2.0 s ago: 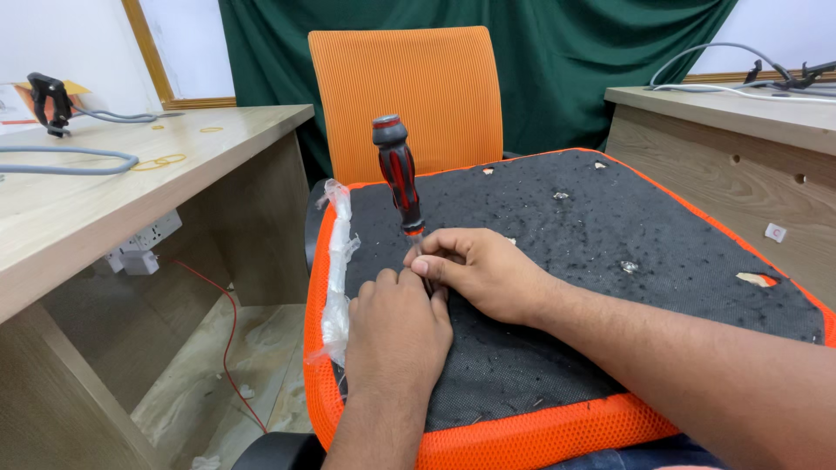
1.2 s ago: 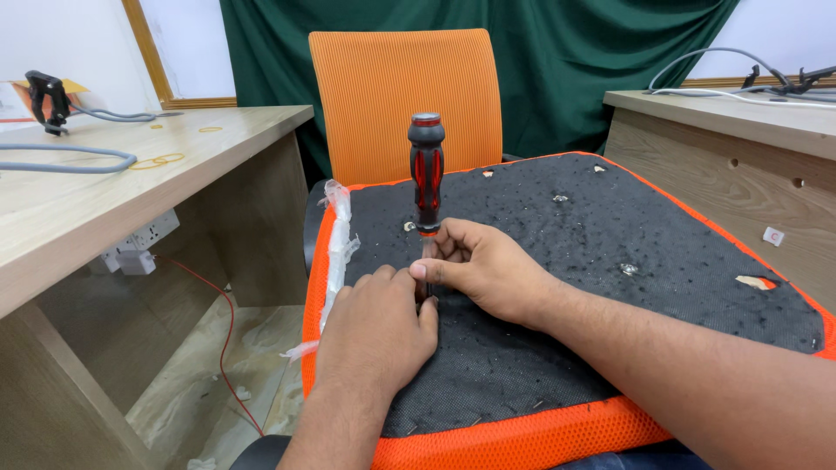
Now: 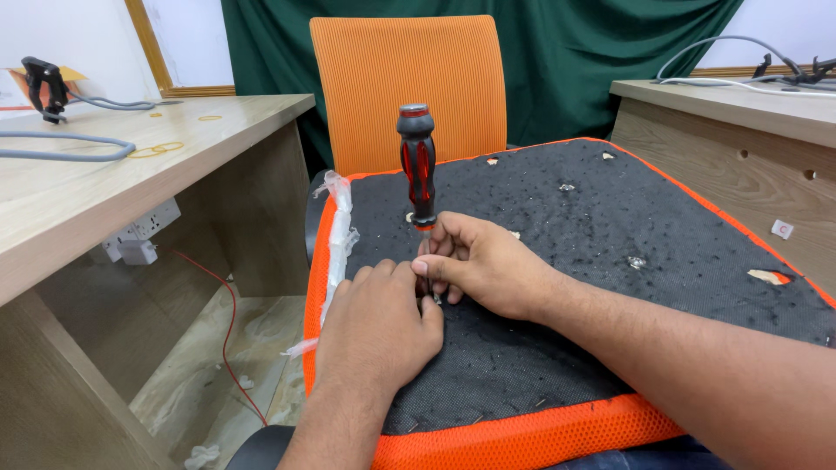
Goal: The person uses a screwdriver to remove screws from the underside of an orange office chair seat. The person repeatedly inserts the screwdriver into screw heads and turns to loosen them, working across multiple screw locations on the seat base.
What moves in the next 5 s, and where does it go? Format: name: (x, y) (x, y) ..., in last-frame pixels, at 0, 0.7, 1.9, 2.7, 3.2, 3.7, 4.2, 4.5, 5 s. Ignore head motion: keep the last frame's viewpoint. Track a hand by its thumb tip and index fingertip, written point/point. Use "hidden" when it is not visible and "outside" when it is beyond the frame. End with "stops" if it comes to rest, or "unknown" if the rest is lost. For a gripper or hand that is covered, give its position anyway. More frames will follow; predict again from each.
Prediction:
red and black screwdriver: (422, 202) (419, 199) (438, 189) (431, 192) (436, 193) (455, 192) (438, 190) (425, 192) (440, 190)
left hand: (427, 301)/(411, 292) (434, 295)/(416, 288) (429, 292)/(416, 275) (422, 281)/(407, 265) (426, 276)/(407, 260) (427, 268)/(406, 258) stops
right hand: (421, 260)/(430, 261) (423, 256)/(413, 253) (433, 249)/(435, 248) (428, 251)/(433, 250) (430, 252)/(427, 244) (435, 249)/(428, 246) (424, 250)/(427, 250) (422, 256)/(429, 256) (432, 250)/(432, 252)

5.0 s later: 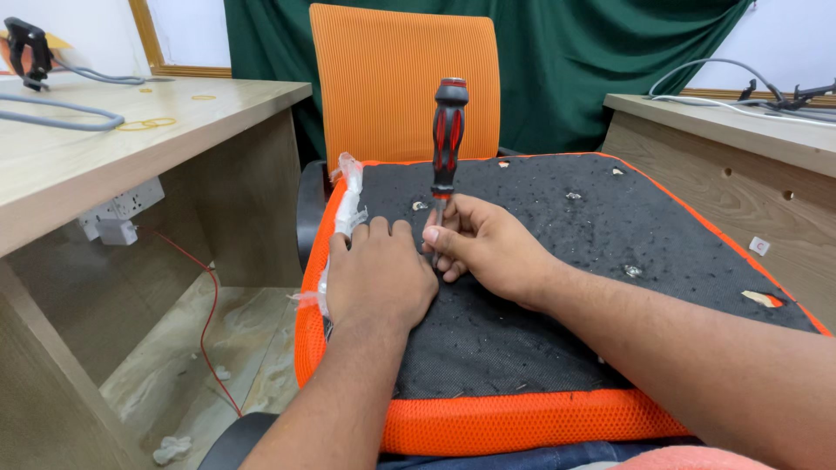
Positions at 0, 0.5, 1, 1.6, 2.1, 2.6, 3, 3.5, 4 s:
red and black screwdriver: (443, 174) (568, 133) (671, 186) (701, 208) (686, 214) (755, 196) (730, 185) (706, 189) (697, 182)
left hand: (419, 252)/(398, 240) (472, 263)/(464, 229) (622, 260)/(593, 220) (564, 262)/(572, 236) (588, 248)/(590, 249) (652, 271)/(640, 243) (601, 245)/(591, 237) (669, 291)/(662, 272) (651, 265)/(645, 263)
right hand: (431, 232)/(430, 235) (527, 175)/(521, 176) (609, 183)/(592, 196) (644, 203)/(629, 211) (626, 209)/(609, 222) (684, 182)/(670, 199) (672, 178)/(659, 200) (676, 179)/(668, 195) (657, 179)/(672, 184)

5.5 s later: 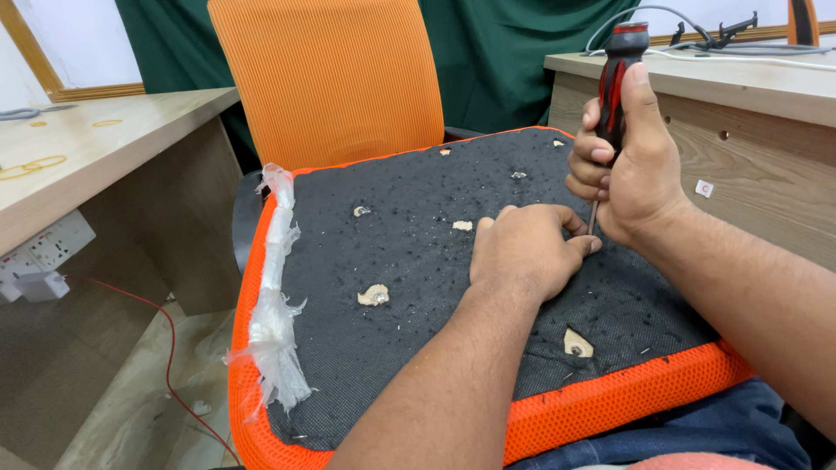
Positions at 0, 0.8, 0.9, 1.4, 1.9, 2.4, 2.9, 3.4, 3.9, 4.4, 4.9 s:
red and black screwdriver: (609, 137) (600, 135) (594, 131) (602, 131) (569, 142) (595, 139) (625, 143) (591, 139) (598, 134) stops
left hand: (601, 250)/(579, 245) (601, 249)/(577, 241) (600, 248)/(575, 240) (601, 246)/(574, 241) (602, 248)/(570, 242) (593, 250)/(574, 239) (583, 254)/(556, 229) (579, 255)/(548, 224) (571, 250)/(547, 225) (566, 249)/(550, 230) (569, 249)/(552, 231)
right hand: (649, 66)/(593, 124) (631, 33)/(588, 116) (625, 28)/(587, 118) (589, 50)/(594, 98) (582, 132)/(562, 145) (575, 161)/(561, 142) (594, 193)/(575, 176) (581, 198)/(570, 188) (580, 191)/(569, 185) (585, 187)/(563, 187) (580, 194)/(566, 191)

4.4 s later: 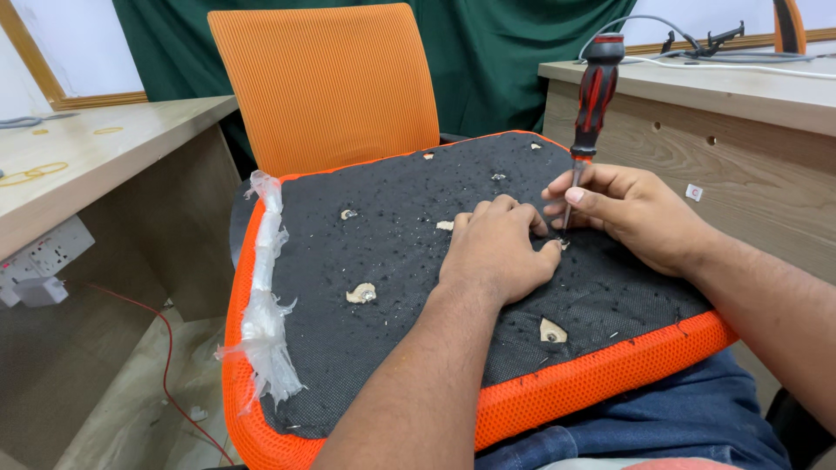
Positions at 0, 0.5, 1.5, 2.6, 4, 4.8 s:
red and black screwdriver: (585, 138) (582, 142) (577, 142) (621, 134) (580, 144) (516, 227)
left hand: (554, 251)/(539, 233) (556, 251)/(541, 234) (556, 253)/(552, 238) (561, 257)/(553, 250) (548, 260)/(555, 195) (534, 237)/(526, 216)
right hand: (571, 191)/(551, 191) (567, 198)/(554, 195) (578, 189)/(559, 186) (603, 163)/(591, 176) (582, 182)/(573, 188) (551, 223)/(558, 218)

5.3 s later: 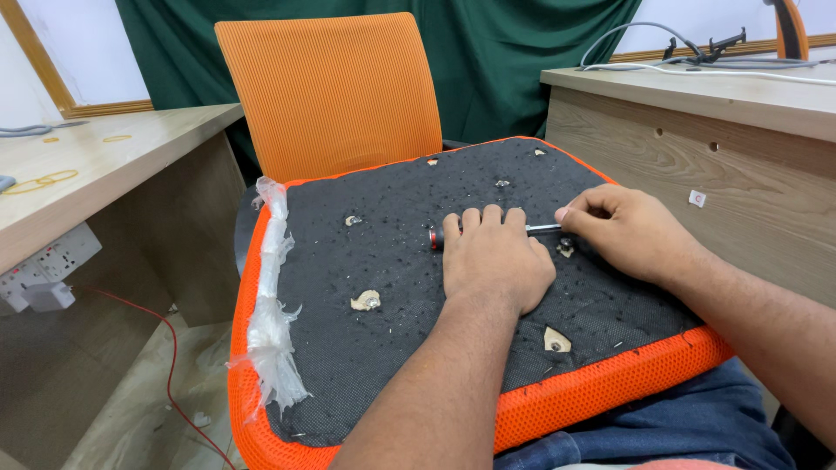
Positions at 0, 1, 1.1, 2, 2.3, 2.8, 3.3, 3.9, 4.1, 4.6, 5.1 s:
right hand: (566, 220)/(572, 226) (557, 233)/(560, 239) (549, 241)/(550, 246) (558, 223)/(556, 230) (555, 226)/(558, 230) (554, 246)/(555, 250) (552, 240)/(569, 243) (555, 243)/(580, 245) (559, 251)/(563, 244) (558, 246)/(557, 243) (559, 239)/(565, 233)

